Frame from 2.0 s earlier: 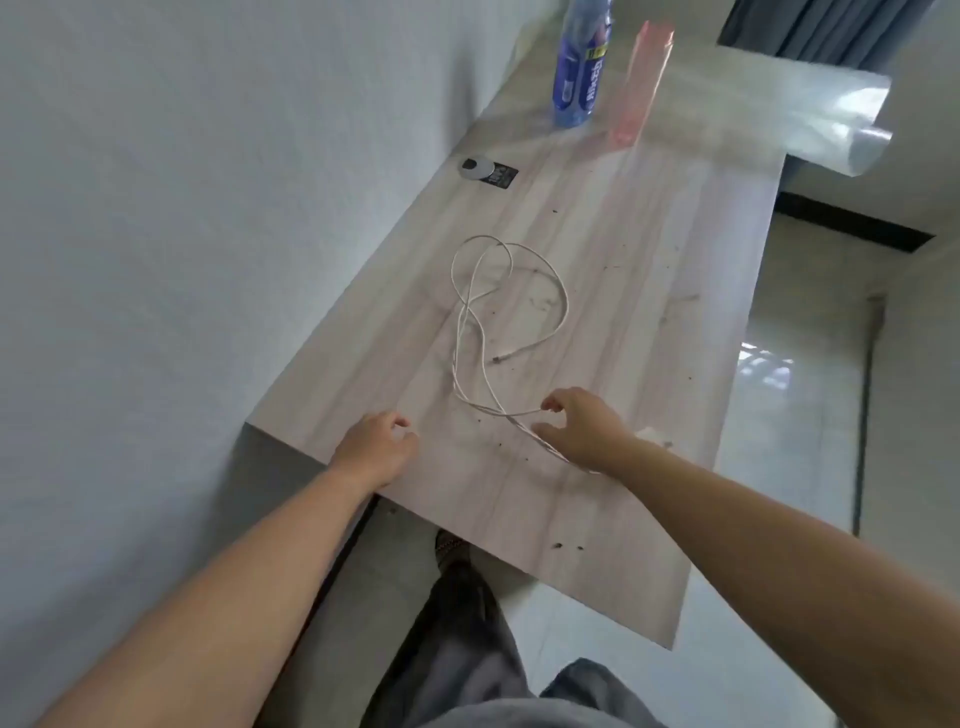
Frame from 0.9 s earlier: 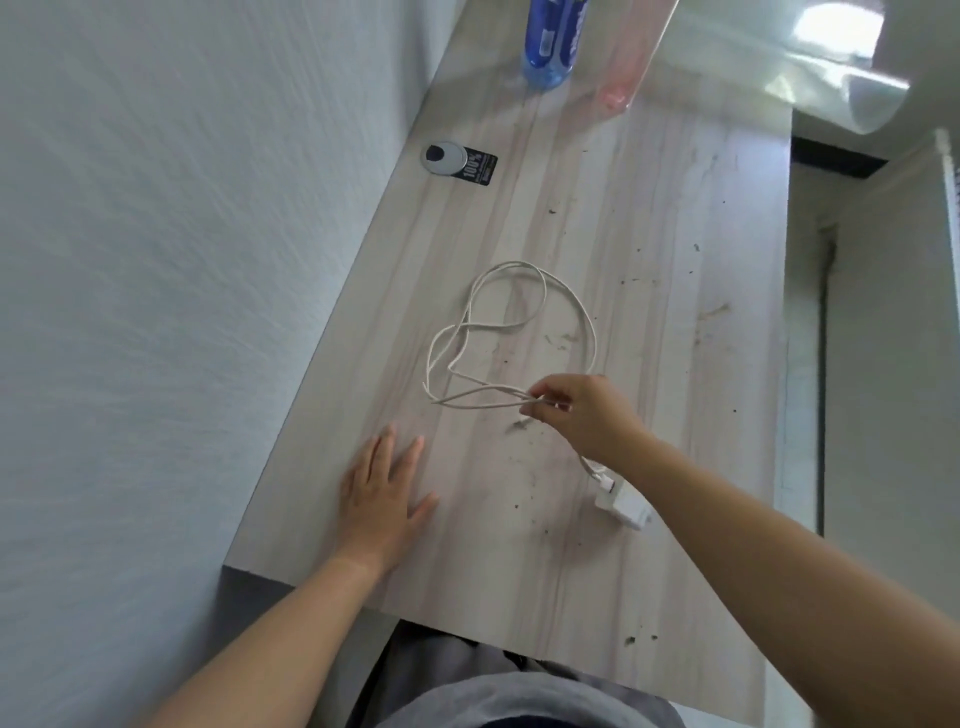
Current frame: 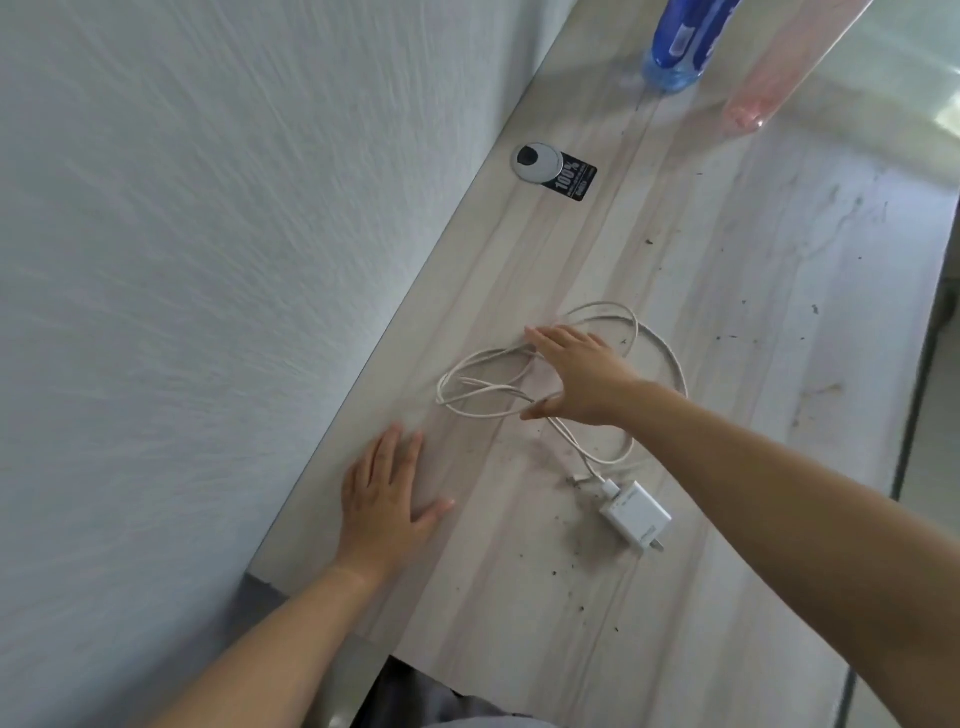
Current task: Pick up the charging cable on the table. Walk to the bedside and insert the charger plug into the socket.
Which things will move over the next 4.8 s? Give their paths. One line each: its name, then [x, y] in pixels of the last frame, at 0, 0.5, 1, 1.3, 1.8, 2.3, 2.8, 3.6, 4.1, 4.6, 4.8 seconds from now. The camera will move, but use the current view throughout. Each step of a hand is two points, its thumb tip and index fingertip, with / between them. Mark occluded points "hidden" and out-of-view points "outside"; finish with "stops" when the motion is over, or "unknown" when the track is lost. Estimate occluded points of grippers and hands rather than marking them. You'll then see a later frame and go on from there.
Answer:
white charging cable with plug: [552, 414] [601, 482] [619, 495] [661, 521] [725, 665] outside outside hidden hidden hidden hidden
left hand: [450, 495]/[415, 431] [446, 502]/[414, 436] [450, 493]/[415, 430] [449, 501]/[416, 435] [494, 575]/[469, 507] outside outside outside unknown
right hand: [517, 414]/[529, 324] [549, 466]/[580, 441] [584, 480]/[609, 489] [652, 501]/[648, 530] [720, 640]/[705, 673] outside unknown

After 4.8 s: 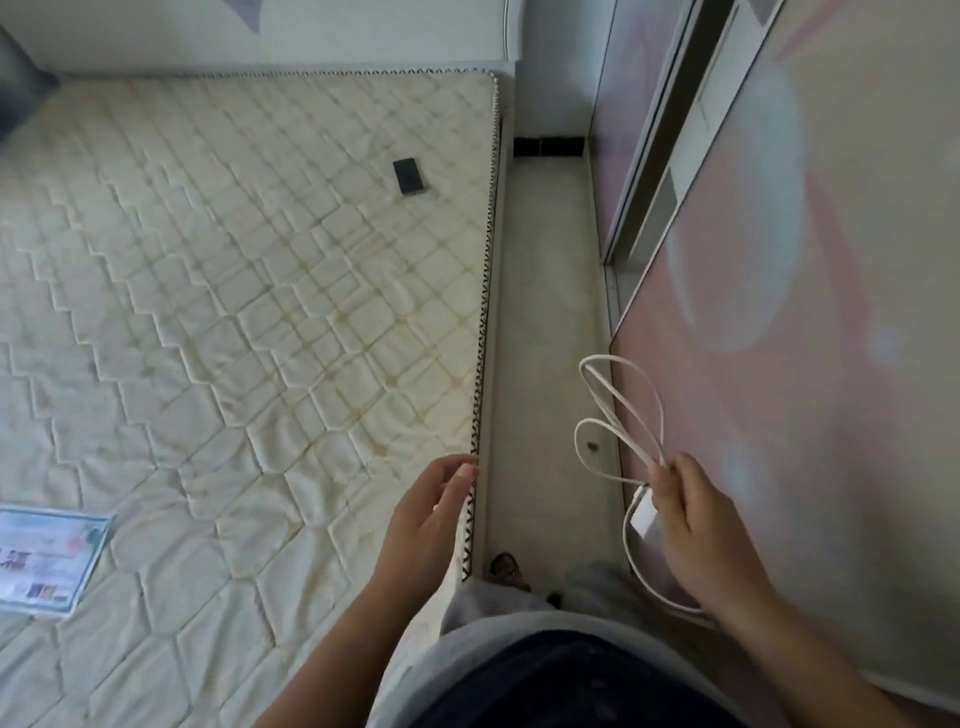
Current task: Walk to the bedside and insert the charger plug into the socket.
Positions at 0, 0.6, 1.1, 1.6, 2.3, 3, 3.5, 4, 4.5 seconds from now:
white charging cable with plug: [642, 465] [628, 131] [595, 37] outside outside [455, 78] [460, 83] [465, 80] [480, 31]
left hand: [466, 467]/[489, 462] [518, 140]/[530, 142] [511, 41]/[519, 43] outside outside [429, 48]/[432, 52] [449, 81]/[445, 85] [450, 84]/[450, 86] [463, 39]/[464, 39]
right hand: [651, 469]/[652, 495] [638, 122]/[630, 145] [600, 26]/[596, 52] outside outside [453, 79]/[454, 84] [456, 71]/[457, 71] [463, 74]/[465, 78] [482, 24]/[482, 18]

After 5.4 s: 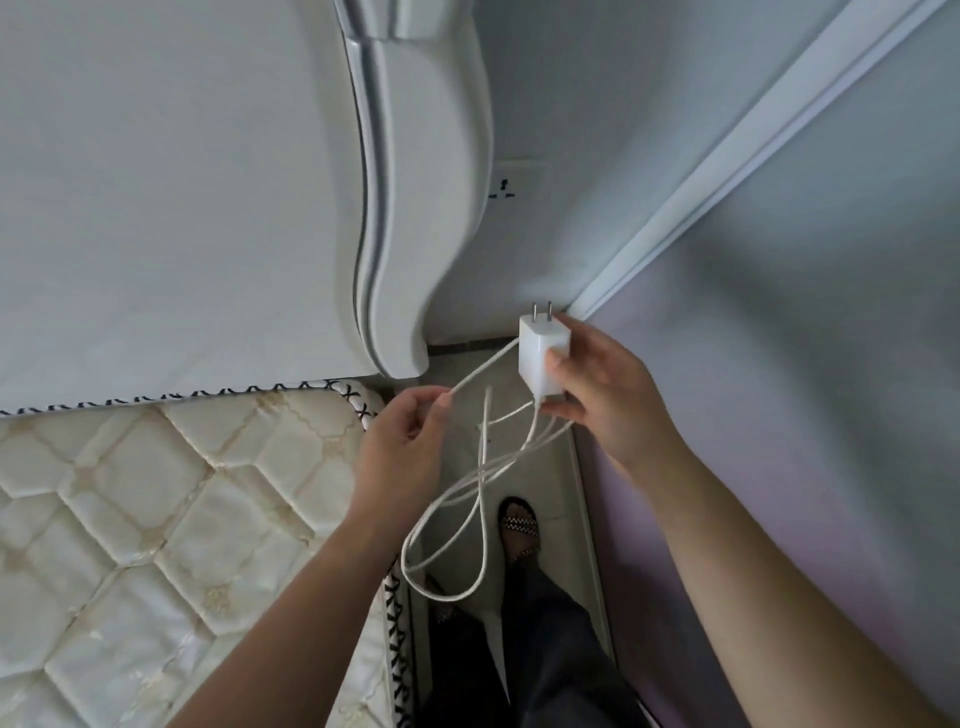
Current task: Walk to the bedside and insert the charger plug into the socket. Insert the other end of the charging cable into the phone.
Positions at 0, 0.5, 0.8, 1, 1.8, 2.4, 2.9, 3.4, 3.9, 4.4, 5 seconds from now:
white charging cable with plug: [495, 450] [508, 347] [512, 330] [514, 329] [513, 334] [510, 357] [494, 388] [444, 407] [631, 383] [659, 250] [557, 430]
left hand: [444, 394]/[458, 401] [446, 319]/[460, 331] [440, 324]/[464, 323] [440, 317]/[469, 317] [419, 325]/[446, 321] [401, 380]/[427, 398] [453, 522]/[503, 555] [367, 547]/[392, 560] [471, 415]/[463, 396] [494, 394]/[436, 374] [377, 442]/[412, 465]
right hand: [544, 352]/[542, 319] [525, 233]/[511, 238] [512, 214]/[513, 217] [517, 214]/[512, 215] [499, 209]/[498, 215] [532, 241]/[540, 244] [553, 378]/[565, 331] [458, 345]/[449, 339] [810, 346]/[864, 327] unknown

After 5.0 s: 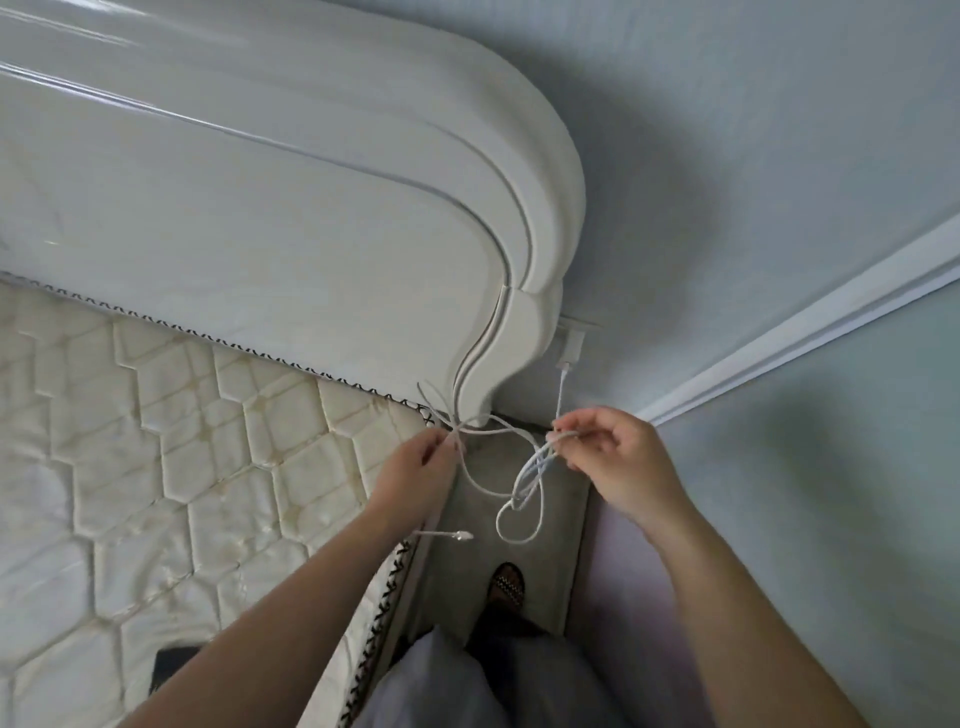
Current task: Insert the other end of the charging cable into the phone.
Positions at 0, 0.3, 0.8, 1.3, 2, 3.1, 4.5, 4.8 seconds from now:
white charging cable with plug: [528, 462] [381, 459] [261, 651] outside [223, 643] [287, 589] [164, 648] [188, 636]
black smartphone: [174, 666] [174, 666] [174, 666] [174, 666] [174, 666] [174, 727] outside outside
left hand: [451, 438]/[462, 456] [257, 508]/[281, 522] outside outside outside [171, 725]/outside outside outside
right hand: [548, 441]/[553, 433] [401, 498]/[366, 477] outside outside [79, 726]/outside [127, 661]/[130, 647] outside outside

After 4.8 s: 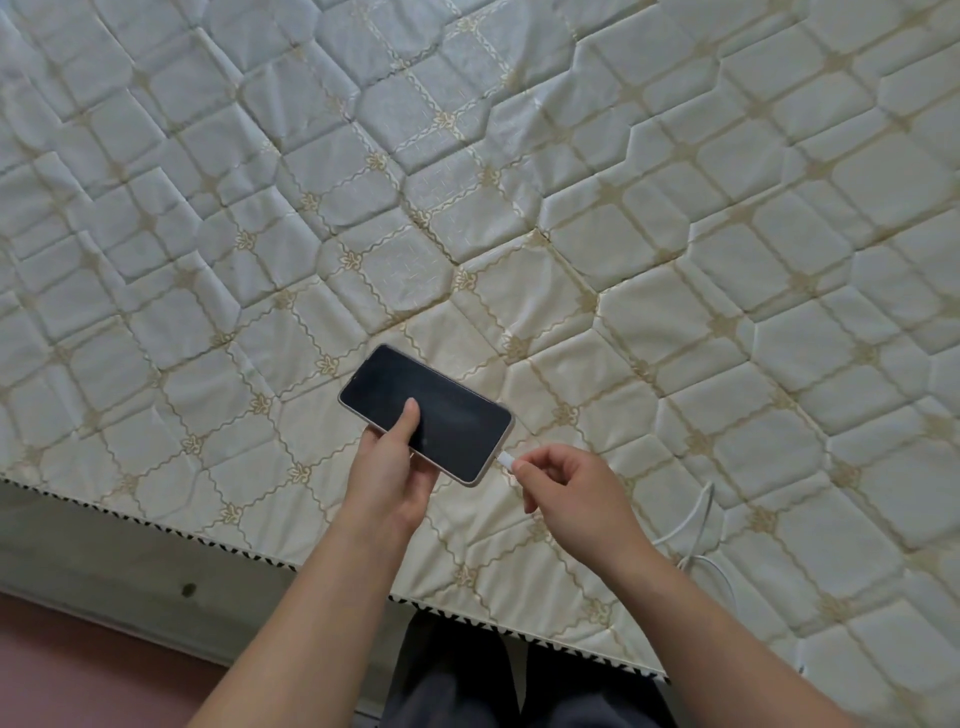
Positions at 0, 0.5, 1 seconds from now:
white charging cable with plug: [694, 548] [694, 548] [628, 552]
black smartphone: [426, 414] [470, 394] [543, 376]
left hand: [418, 402]/[417, 392] [473, 384]/[468, 370] [548, 368]/[541, 360]
right hand: [513, 458]/[514, 481] [514, 488]/[521, 502] [585, 434]/[608, 407]

